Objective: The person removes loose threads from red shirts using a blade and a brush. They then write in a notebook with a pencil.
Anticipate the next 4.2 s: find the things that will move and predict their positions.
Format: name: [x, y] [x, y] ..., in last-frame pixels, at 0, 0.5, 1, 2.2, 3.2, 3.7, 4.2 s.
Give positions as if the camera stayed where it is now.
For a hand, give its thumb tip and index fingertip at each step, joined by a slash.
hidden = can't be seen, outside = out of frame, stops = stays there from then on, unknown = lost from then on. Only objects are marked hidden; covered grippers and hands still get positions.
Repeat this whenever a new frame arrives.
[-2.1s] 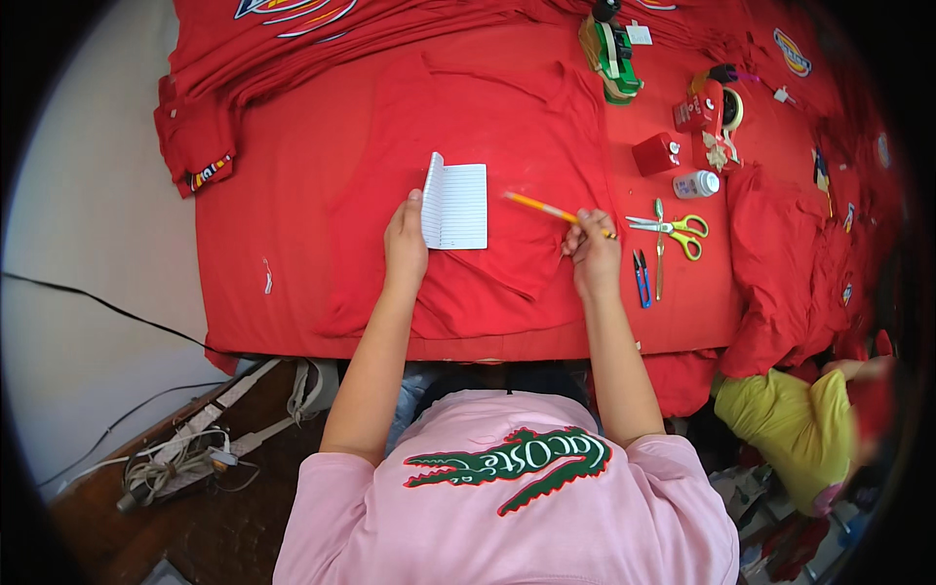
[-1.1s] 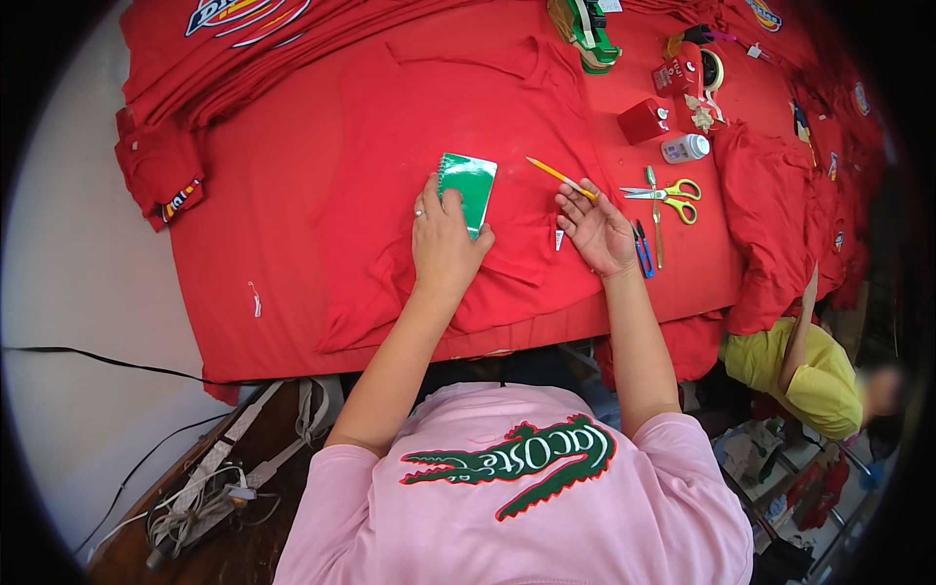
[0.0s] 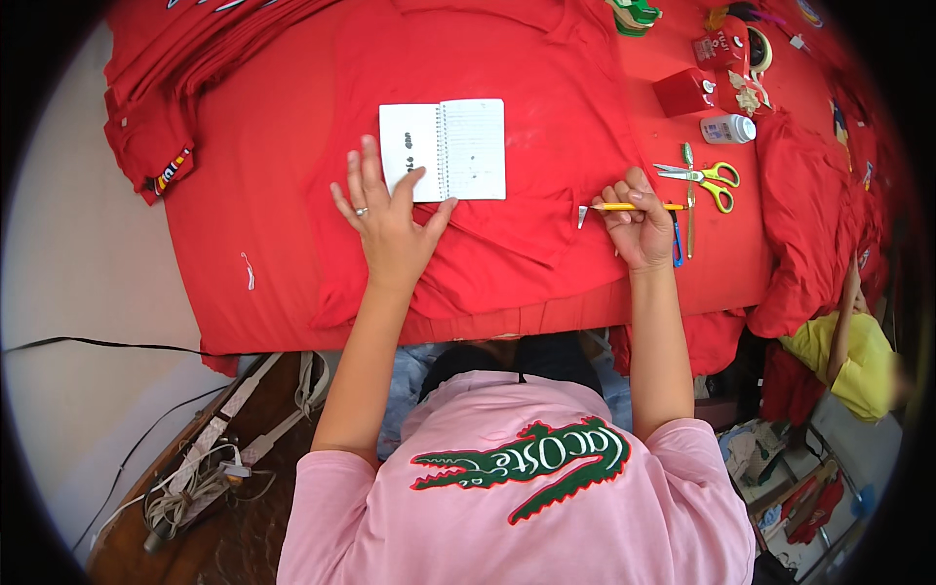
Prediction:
small spiral notebook with green cover: [443, 151] [448, 132] stops
yellow pencil: [633, 206] [604, 134] [584, 129] [576, 108] stops
left hand: [448, 200]/[422, 175] [495, 200]/[481, 178] [520, 228]/[505, 167] unknown
right hand: [639, 193]/[641, 194] [592, 106]/[558, 97] [517, 100]/[533, 106] [501, 91]/[530, 114] [503, 99]/[530, 119] stops

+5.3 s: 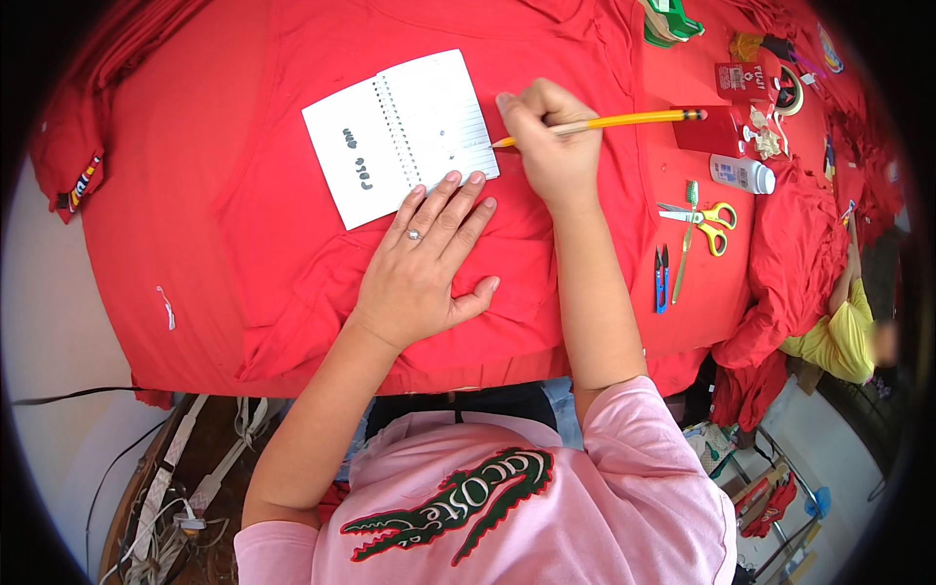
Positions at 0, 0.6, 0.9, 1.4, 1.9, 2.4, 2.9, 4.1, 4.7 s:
small spiral notebook with green cover: [399, 137] [399, 135] [396, 134] [397, 128] [395, 138] [408, 139] [400, 135] [382, 154] [505, 115]
yellow pencil: [600, 124] [576, 70] [560, 96] [729, 235] [583, 139] [457, 60] [487, 29] [403, 72] [581, 84]
right hand: [502, 99]/[536, 131] [583, 59]/[538, 70] [568, 92]/[530, 99] [719, 221]/[714, 223] [562, 145]/[555, 143] [465, 75]/[448, 59] [458, 45]/[457, 44] [413, 114]/[396, 105] [564, 100]/[561, 92]

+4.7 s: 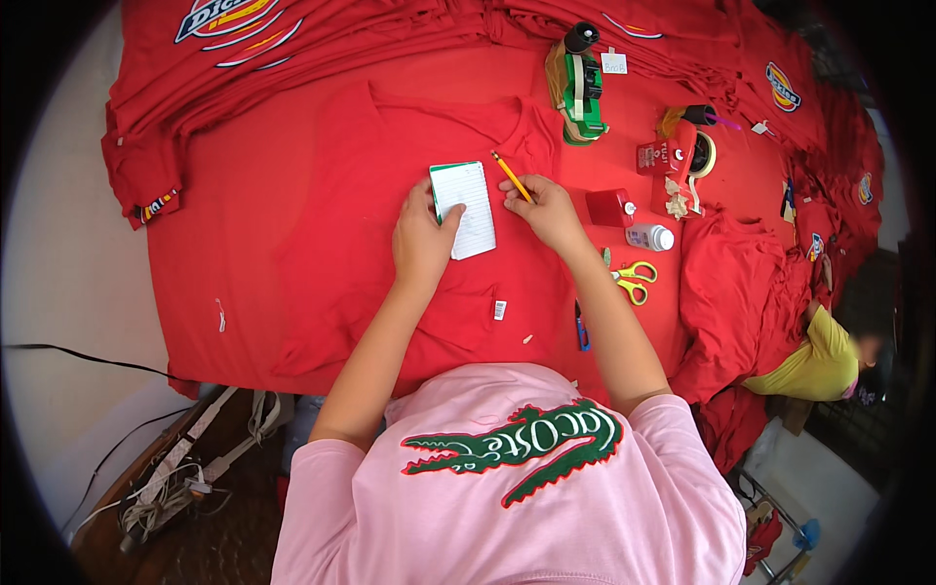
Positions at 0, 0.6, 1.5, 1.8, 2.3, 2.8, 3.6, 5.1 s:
yellow pencil: [518, 183] [526, 217] [512, 246] [503, 262] [509, 264] [484, 155] [500, 160] [500, 164]
left hand: [454, 211]/[438, 195] [452, 235]/[442, 209] [467, 258]/[476, 211] [467, 254]/[479, 208] [448, 266]/[460, 207] [440, 262]/[452, 208] stops
right hand: [504, 197]/[505, 189] [497, 217]/[501, 217] [505, 254]/[509, 220] [502, 268]/[514, 222] [504, 270]/[487, 240] [458, 155]/[451, 150] [436, 161]/[465, 174] [439, 159]/[465, 171]

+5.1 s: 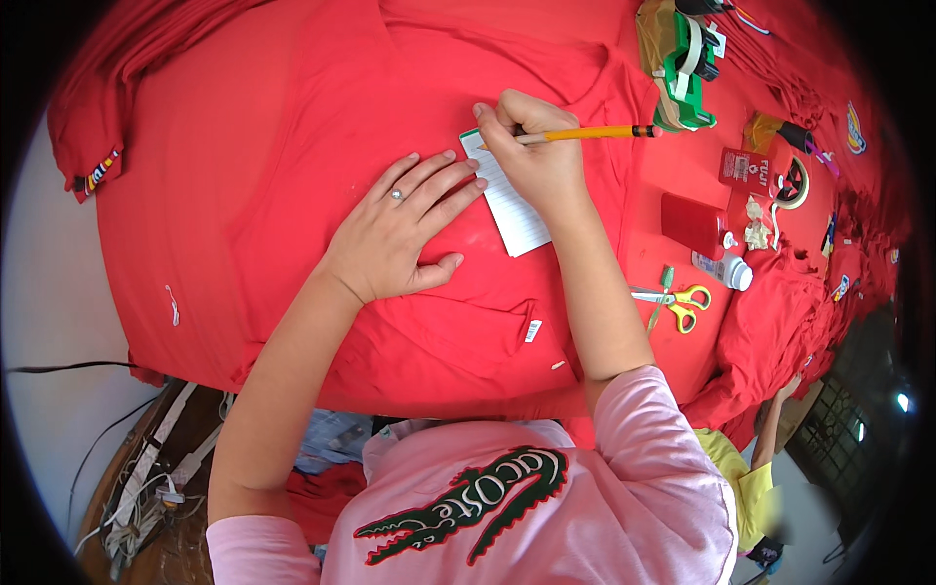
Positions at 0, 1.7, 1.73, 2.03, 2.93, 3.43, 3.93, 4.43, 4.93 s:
yellow pencil: [570, 135] [588, 131] [588, 131] [583, 132] [582, 133] [583, 135] [579, 141] [578, 137] [597, 125]
right hand: [478, 110]/[517, 134] [489, 107]/[527, 134] [488, 107]/[527, 133] [488, 107]/[530, 134] [493, 106]/[531, 130] [496, 106]/[531, 131] [489, 110]/[527, 134] [483, 107]/[519, 134] [517, 88]/[542, 122]

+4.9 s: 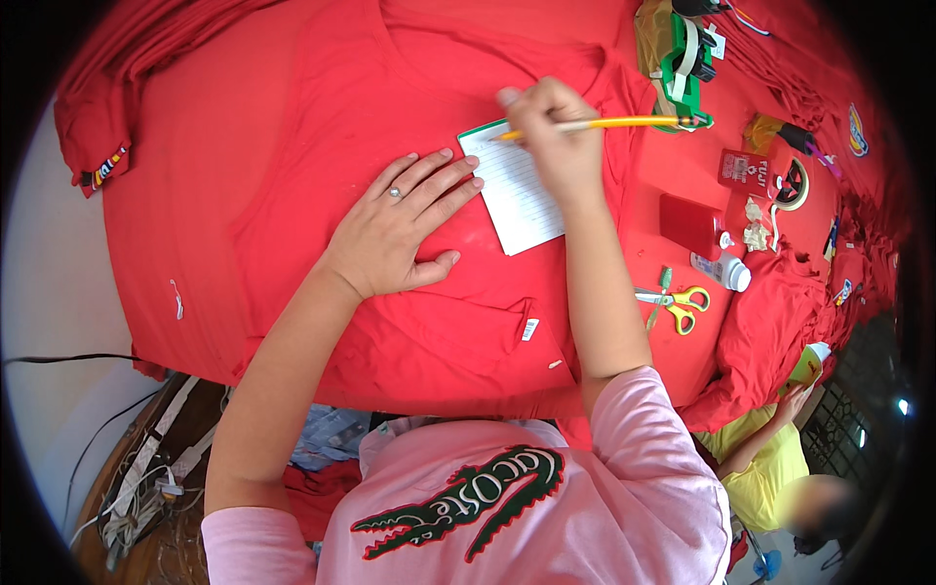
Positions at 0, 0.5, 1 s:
small spiral notebook with green cover: [512, 187] [512, 187] [414, 275]
yellow pencil: [592, 124] [609, 167] [489, 220]
left hand: [450, 250]/[476, 180] [452, 237]/[470, 177] [418, 275]/[424, 241]
right hand: [514, 88]/[538, 122] [580, 182]/[567, 179] [446, 260]/[456, 262]

